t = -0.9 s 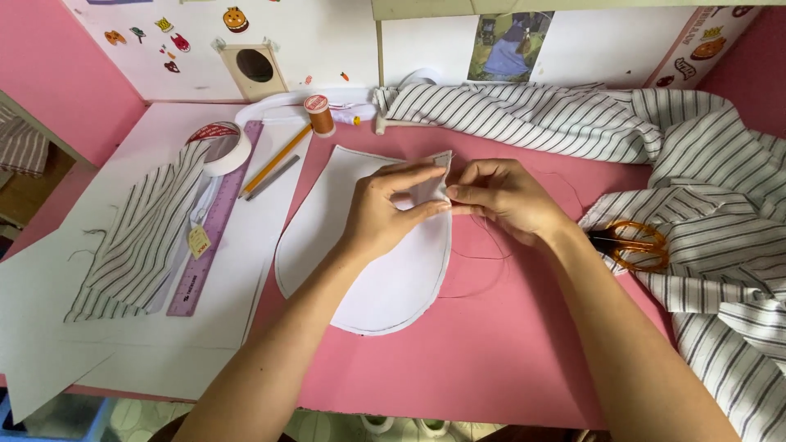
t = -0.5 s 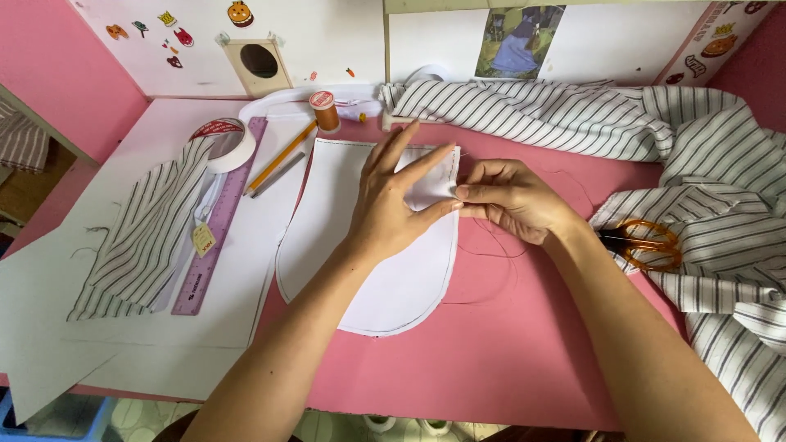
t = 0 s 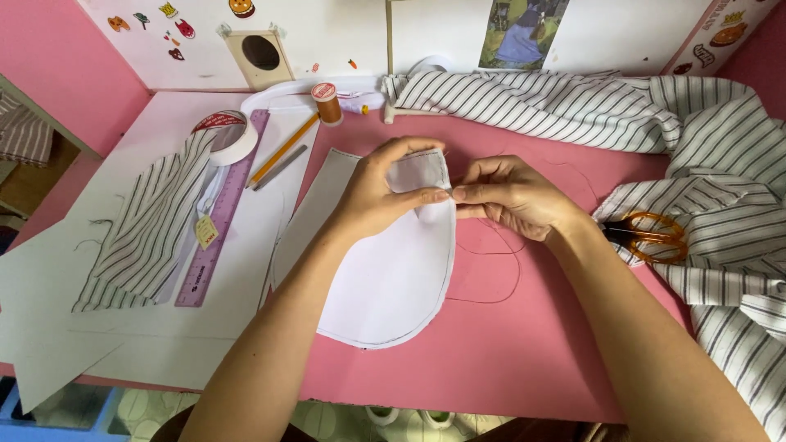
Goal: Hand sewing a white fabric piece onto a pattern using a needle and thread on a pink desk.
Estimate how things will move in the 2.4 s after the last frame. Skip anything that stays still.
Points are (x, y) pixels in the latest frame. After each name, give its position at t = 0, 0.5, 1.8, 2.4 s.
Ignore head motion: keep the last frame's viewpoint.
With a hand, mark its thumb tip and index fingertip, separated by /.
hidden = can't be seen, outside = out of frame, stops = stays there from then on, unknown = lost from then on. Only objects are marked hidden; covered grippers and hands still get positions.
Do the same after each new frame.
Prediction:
white fabric piece with striped backing: (391, 255) (388, 255) (394, 244) (397, 239)
left hand: (448, 199)/(438, 139) (448, 187)/(452, 167) (433, 190)/(450, 165) (441, 170)/(453, 160)
right hand: (454, 194)/(460, 192) (456, 174)/(461, 180) (447, 178)/(456, 183) (450, 178)/(457, 182)

